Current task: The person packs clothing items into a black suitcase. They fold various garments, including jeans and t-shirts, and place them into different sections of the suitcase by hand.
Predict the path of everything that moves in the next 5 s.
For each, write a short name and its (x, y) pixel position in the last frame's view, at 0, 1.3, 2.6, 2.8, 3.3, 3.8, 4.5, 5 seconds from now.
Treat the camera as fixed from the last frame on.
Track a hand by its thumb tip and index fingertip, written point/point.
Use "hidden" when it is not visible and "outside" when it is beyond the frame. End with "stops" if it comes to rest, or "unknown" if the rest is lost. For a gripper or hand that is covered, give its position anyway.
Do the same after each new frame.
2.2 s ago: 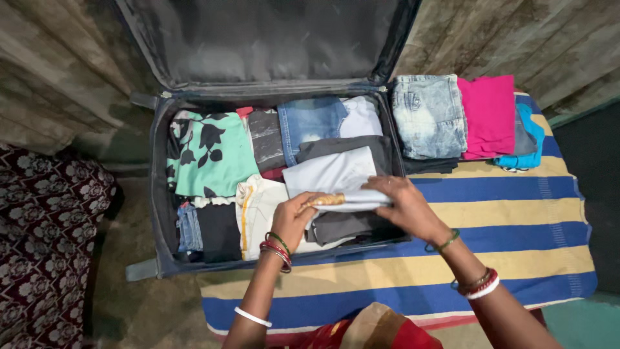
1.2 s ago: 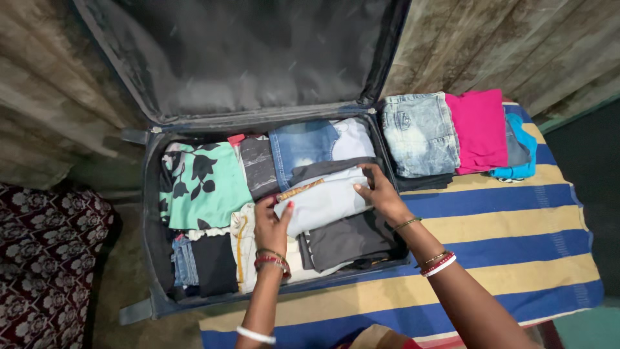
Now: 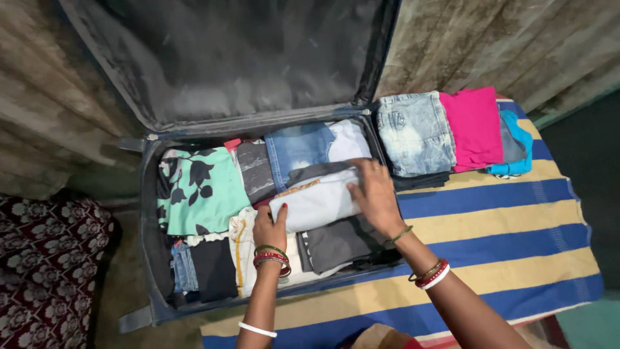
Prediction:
pale grey T-shirt with orange print: (316, 202) (350, 218) (475, 161) (495, 148) (489, 122) (480, 124) (488, 117) (487, 117)
left hand: (286, 208)/(276, 214) (314, 198)/(296, 179) (472, 162)/(466, 147) (483, 147)/(479, 131) (463, 127)/(457, 108) (464, 131)/(458, 110) (484, 151)/(471, 99) (483, 151)/(470, 99)
right hand: (349, 189)/(353, 166) (373, 238)/(376, 211) (512, 170)/(509, 141) (546, 150)/(546, 127) (541, 131)/(546, 116) (518, 135)/(524, 125) (479, 122)/(486, 98) (478, 121)/(486, 97)

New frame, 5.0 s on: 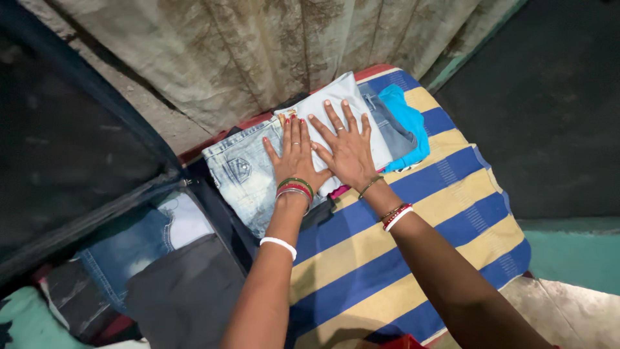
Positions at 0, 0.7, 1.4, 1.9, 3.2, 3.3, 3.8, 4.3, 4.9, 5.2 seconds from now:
pale grey T-shirt with orange print: (335, 128) (326, 139) stops
cream sleeveless dress with yellow trim: (131, 345) (131, 345) (131, 345) outside (145, 316) (124, 312) (167, 291) (192, 279) (183, 292) (176, 299)
left hand: (337, 173)/(300, 120) (284, 227)/(253, 185) outside/(150, 334) outside outside outside outside outside/(126, 346) outside/(128, 341) outside/(125, 348)
right hand: (313, 146)/(310, 115) (262, 212)/(255, 183) outside/(145, 334) outside outside outside (135, 343)/(131, 328) (181, 305)/(184, 278) outside outside

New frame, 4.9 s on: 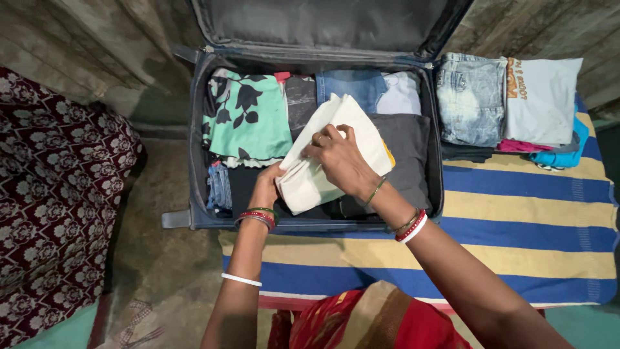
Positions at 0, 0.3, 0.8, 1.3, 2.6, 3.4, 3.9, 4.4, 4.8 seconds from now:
cream sleeveless dress with yellow trim: (331, 157) (329, 158) (343, 113) (332, 149) (344, 146) (305, 169) (319, 142) (415, 82) outside
left hand: (282, 169)/(292, 164) (286, 166)/(290, 167) (270, 74)/(278, 66) (260, 155)/(262, 148) (286, 156)/(282, 155) (271, 255)/(232, 237) (221, 180)/(222, 168) (162, 27)/outside (176, 21)/outside
right hand: (326, 161)/(306, 153) (349, 185)/(337, 178) (419, 142)/(401, 125) (383, 190)/(370, 185) (309, 218)/(300, 190) (399, 179)/(408, 164) (441, 116)/(434, 105) outside outside

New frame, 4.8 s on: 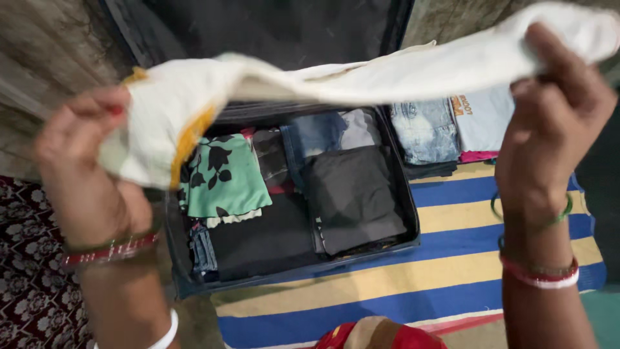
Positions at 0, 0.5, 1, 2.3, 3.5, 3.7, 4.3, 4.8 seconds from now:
cream sleeveless dress with yellow trim: (320, 82) (313, 212) (287, 198) (297, 193) (306, 208) stops
left hand: (114, 128)/(112, 104) (239, 269)/(243, 257) (224, 251)/(225, 237) (231, 235)/(227, 230) (212, 227)/(214, 218) (212, 216)/(214, 210) (295, 227)/(282, 198) (302, 226)/(279, 196)
right hand: (522, 90)/(534, 39) (422, 224)/(402, 208) (344, 152)/(333, 137) (374, 141)/(364, 133) (356, 139)/(352, 126) (348, 145)/(347, 128) (294, 219)/(290, 187) (328, 197)/(334, 164)

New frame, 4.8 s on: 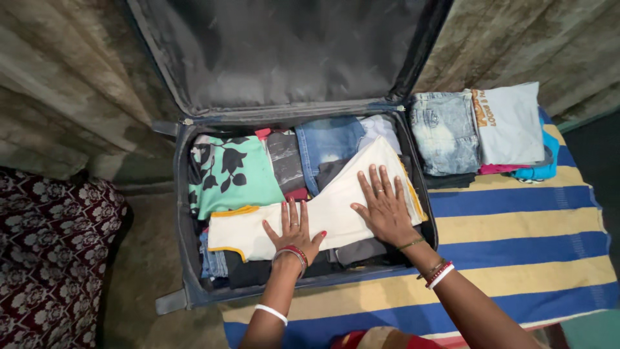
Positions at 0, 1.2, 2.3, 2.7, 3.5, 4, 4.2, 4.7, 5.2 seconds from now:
left hand: (324, 233)/(300, 201) (324, 230)/(302, 200) (325, 229)/(303, 197) (325, 230)/(304, 197) (324, 230)/(303, 199) (323, 231)/(302, 199) (325, 229)/(303, 197) (315, 225)/(293, 196) (231, 230)/(201, 217)
right hand: (352, 205)/(361, 172) (379, 163)/(373, 155) (393, 187)/(399, 168) (410, 179)/(395, 175) (417, 187)/(409, 181) (421, 157)/(414, 151) (362, 199)/(351, 177) (376, 205)/(382, 177) (378, 216)/(380, 195)

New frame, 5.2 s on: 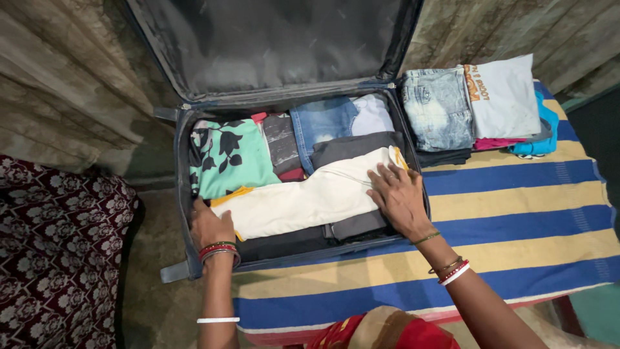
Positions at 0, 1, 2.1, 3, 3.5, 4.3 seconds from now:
cream sleeveless dress with yellow trim: (312, 201) (352, 180) (363, 179) (358, 184) (358, 181) (353, 184)
left hand: (227, 211)/(199, 199) (392, 153)/(377, 153) (361, 197)/(360, 169) (330, 202)/(325, 197) (338, 206)/(325, 193) (324, 199)/(321, 183)
right hand: (369, 193)/(370, 172) (414, 157)/(386, 165) (363, 182)/(360, 155) (366, 182)/(369, 156) (390, 197)/(379, 185) (374, 211)/(361, 178)

